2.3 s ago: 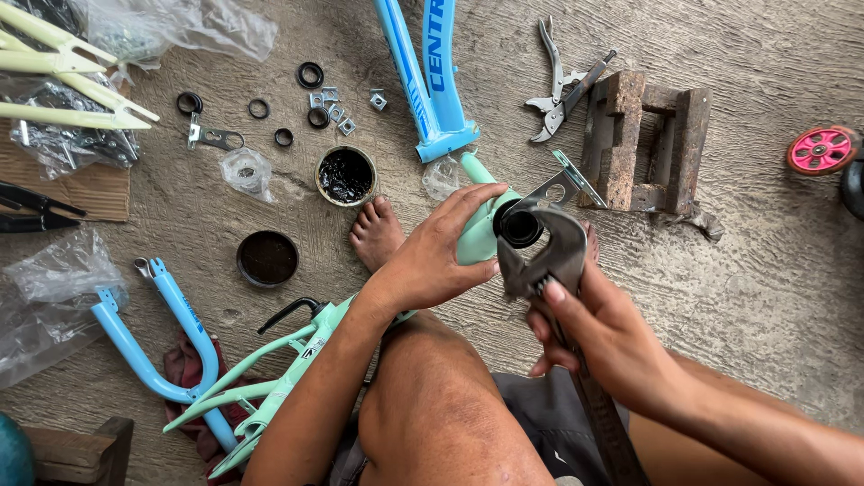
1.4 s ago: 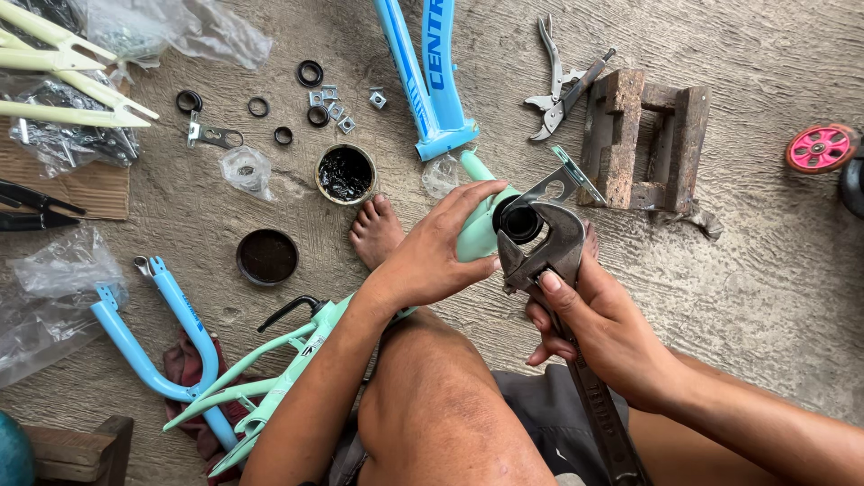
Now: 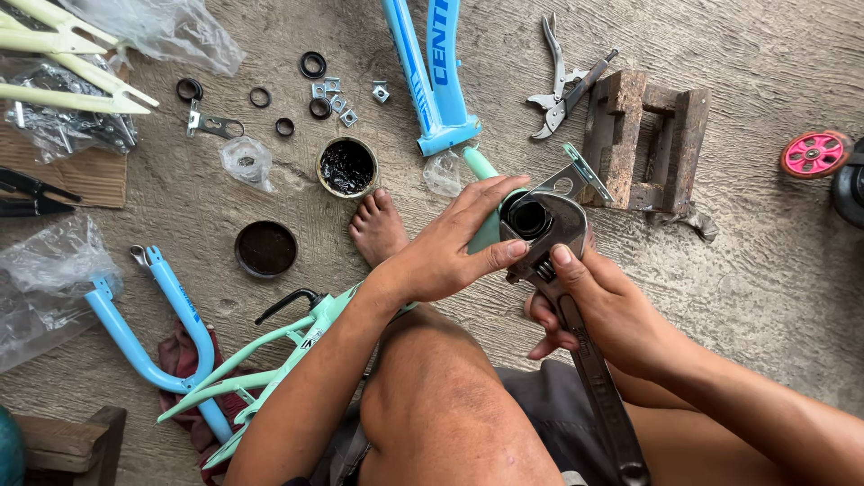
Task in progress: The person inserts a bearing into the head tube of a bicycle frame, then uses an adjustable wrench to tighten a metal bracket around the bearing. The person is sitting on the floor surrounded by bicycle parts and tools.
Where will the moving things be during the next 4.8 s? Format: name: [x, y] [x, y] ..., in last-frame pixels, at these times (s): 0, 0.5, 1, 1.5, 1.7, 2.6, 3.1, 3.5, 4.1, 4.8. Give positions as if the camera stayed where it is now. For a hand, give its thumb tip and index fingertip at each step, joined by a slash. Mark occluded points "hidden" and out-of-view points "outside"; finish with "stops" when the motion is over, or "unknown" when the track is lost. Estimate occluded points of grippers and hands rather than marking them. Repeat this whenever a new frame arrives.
large adjustable wrench: [572, 321] [577, 301] [565, 283] [554, 304] [546, 313] [525, 327] [506, 313] [503, 312] [515, 302] [485, 276]
mint green bicycle frame: [335, 313] [351, 301] [323, 315] [252, 361] [224, 381] [185, 415] [381, 284] [385, 280] [388, 257] [390, 242]
slotted metal bracket: [570, 180] [578, 177] [579, 150] hidden hidden hidden hidden [509, 169] [510, 154] [528, 125]
left hand: [520, 253]/[523, 177] [530, 248]/[531, 180] [529, 218]/[534, 151] [675, 101]/outside [650, 69]/outside [663, 135]/outside [641, 108]/outside [435, 130]/[435, 91] [381, 282]/[366, 272] [395, 256]/[377, 267]
right hand: [565, 252]/[530, 260] [567, 242]/[541, 265] [554, 219]/[529, 246] [539, 233]/[522, 254] [534, 236]/[512, 261] [517, 241]/[489, 256] [502, 231]/[482, 253] [499, 239]/[472, 257] [516, 233]/[483, 250] [510, 207]/[478, 229]

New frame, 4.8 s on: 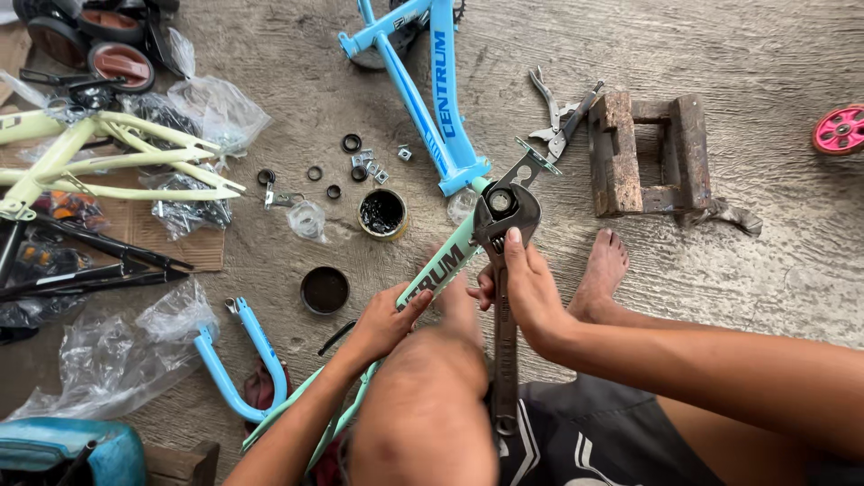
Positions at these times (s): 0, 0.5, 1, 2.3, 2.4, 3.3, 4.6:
large adjustable wrench: [505, 297] [524, 300] [563, 238] [744, 328] [717, 317] [622, 331] [713, 310]
mint green bicycle frame: [425, 283] [454, 298] [477, 247] [517, 273] [517, 271] [493, 263] [504, 266]
slotted metal bracket: [528, 166] [566, 183] [638, 90] [717, 183] [711, 173] [641, 145] [675, 173]
left hand: [429, 294]/[418, 308] [457, 318]/[455, 311] [491, 283]/[469, 271] [532, 321]/[499, 305] [530, 318]/[498, 303] [500, 298]/[472, 286] [511, 312]/[479, 297]
right hand: [515, 232]/[493, 257] [544, 253]/[512, 266] [602, 187]/[548, 219] [738, 260]/[699, 297] [719, 258]/[678, 290] [637, 292]/[610, 290] [709, 254]/[658, 245]

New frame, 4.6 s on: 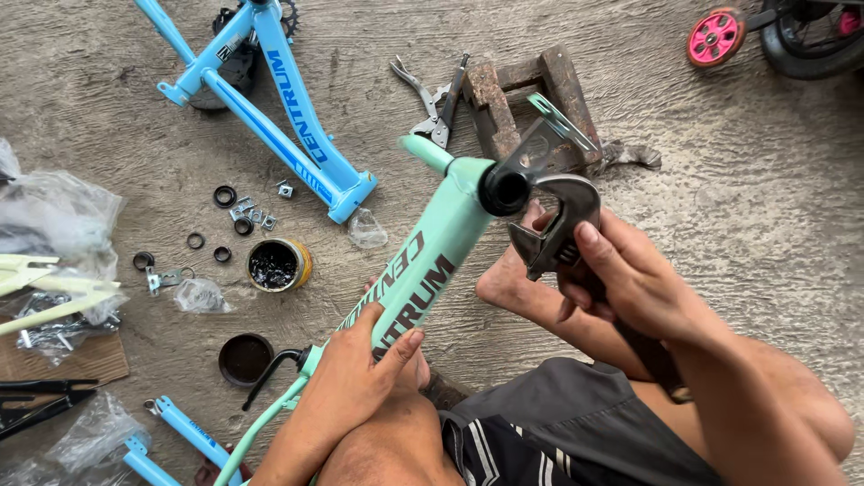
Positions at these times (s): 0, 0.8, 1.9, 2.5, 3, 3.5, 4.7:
large adjustable wrench: [603, 279] [516, 284] [573, 306] [618, 266] [496, 280] [588, 302] [438, 173]
mint green bicycle frame: [405, 283] [411, 287] [420, 278] [428, 286] [412, 281] [421, 278] [369, 301]
slotted metal bracket: [543, 139] [555, 128] [564, 130] [593, 141] [568, 151] [580, 164] [416, 134]
left hand: [419, 333]/[392, 320] [434, 328]/[408, 321] [434, 329]/[405, 320] [444, 337]/[414, 326] [428, 326]/[402, 311] [433, 325]/[407, 320] [379, 330]/[368, 300]
right hand: [584, 224]/[540, 223] [547, 223]/[503, 269] [582, 254]/[549, 264] [586, 215]/[571, 236] [515, 212]/[486, 236] [577, 245]/[557, 263] [431, 189]/[421, 174]

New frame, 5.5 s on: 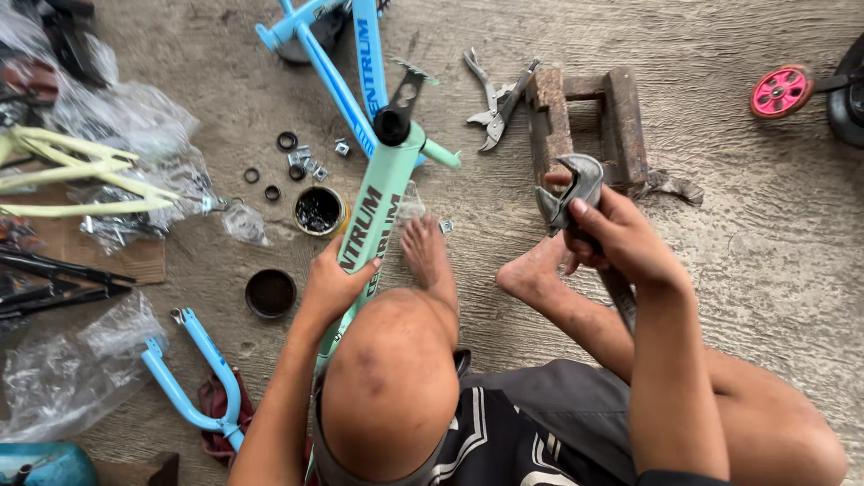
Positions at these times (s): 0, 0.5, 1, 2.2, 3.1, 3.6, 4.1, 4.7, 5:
large adjustable wrench: [595, 243] [578, 294] [557, 288] [527, 229] [536, 251] [536, 254] [552, 245] [563, 269] [560, 269]
mint green bicycle frame: [362, 243] [353, 230] [369, 230] [400, 261] [415, 262] stops
slotted metal bracket: [409, 89] [384, 89] [412, 87] [480, 147] [498, 153] [504, 150] [513, 153] [506, 156] [505, 154]
left hand: [377, 261]/[360, 241] [366, 260]/[356, 238] [383, 257]/[366, 239] [491, 107]/[522, 149] [509, 116]/[535, 158] [511, 115]/[548, 154] [522, 119]/[561, 163] [518, 120]/[557, 163] [515, 119]/[554, 159]
right hand: [573, 202]/[548, 182] [559, 258]/[539, 237] [532, 261]/[519, 239] [513, 217]/[501, 200] [512, 216]/[516, 237] [519, 223]/[511, 227] [533, 223]/[533, 238] [546, 254]/[537, 254] [547, 255]/[532, 252]

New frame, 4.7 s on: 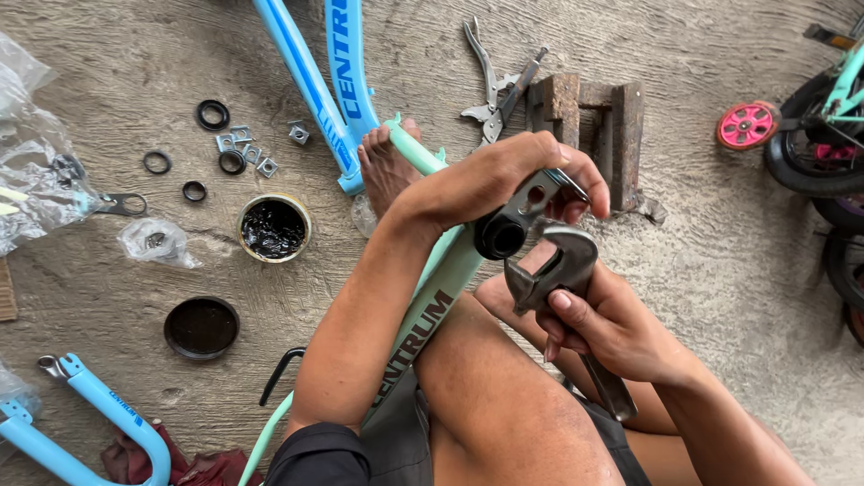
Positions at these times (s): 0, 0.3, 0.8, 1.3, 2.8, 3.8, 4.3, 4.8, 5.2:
large adjustable wrench: [571, 311] [571, 314] [594, 309] [582, 270] [600, 321] [600, 299] [575, 279] [576, 295] [569, 292]
right hand: [554, 293]/[539, 287] [560, 298]/[537, 287] [585, 265]/[541, 261] [562, 240]/[552, 263] [573, 294]/[558, 300] [561, 273]/[556, 282] [538, 264]/[549, 277] [547, 276]/[538, 279] [544, 277]/[538, 273]

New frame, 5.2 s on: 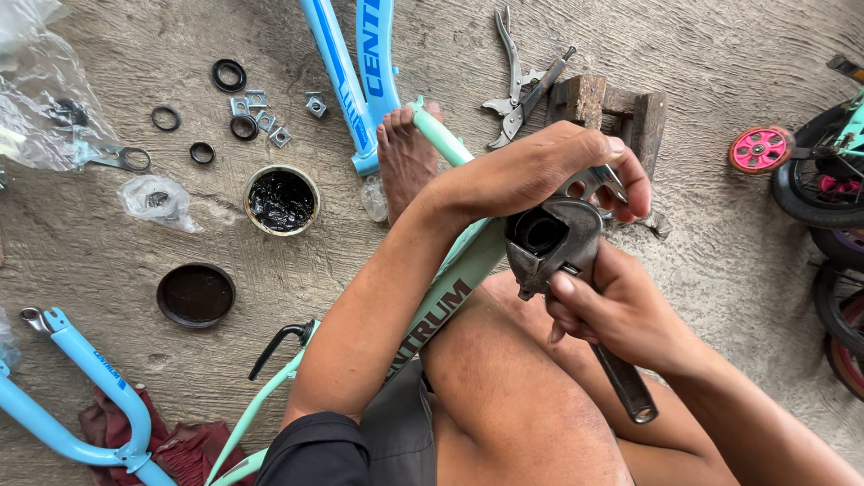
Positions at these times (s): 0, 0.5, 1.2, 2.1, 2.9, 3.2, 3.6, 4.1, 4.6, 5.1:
large adjustable wrench: [582, 294] [585, 294] [579, 284] [603, 285] [602, 245] [598, 242] [594, 233] [584, 239] [582, 264] [546, 287]
slotted metal bracket: [587, 182] [587, 182] [584, 180] [576, 180] [570, 171] [571, 171] [571, 170] [581, 180] [581, 188] [560, 189]
left hand: [618, 142]/[638, 206] [618, 139]/[639, 201] [612, 141]/[632, 202] [624, 151]/[616, 207] [591, 150]/[624, 164] [596, 149]/[640, 177] [603, 151]/[610, 196] [620, 160]/[595, 190] [623, 171]/[593, 194] [595, 173]/[570, 192]
right hand: [558, 276]/[551, 272] [565, 270]/[552, 271] [570, 249]/[551, 267] [600, 272]/[580, 278] [587, 233]/[584, 243] [590, 230]/[583, 244] [590, 230]/[597, 248] [587, 244]/[605, 255] [580, 255]/[577, 269] [540, 254]/[529, 271]

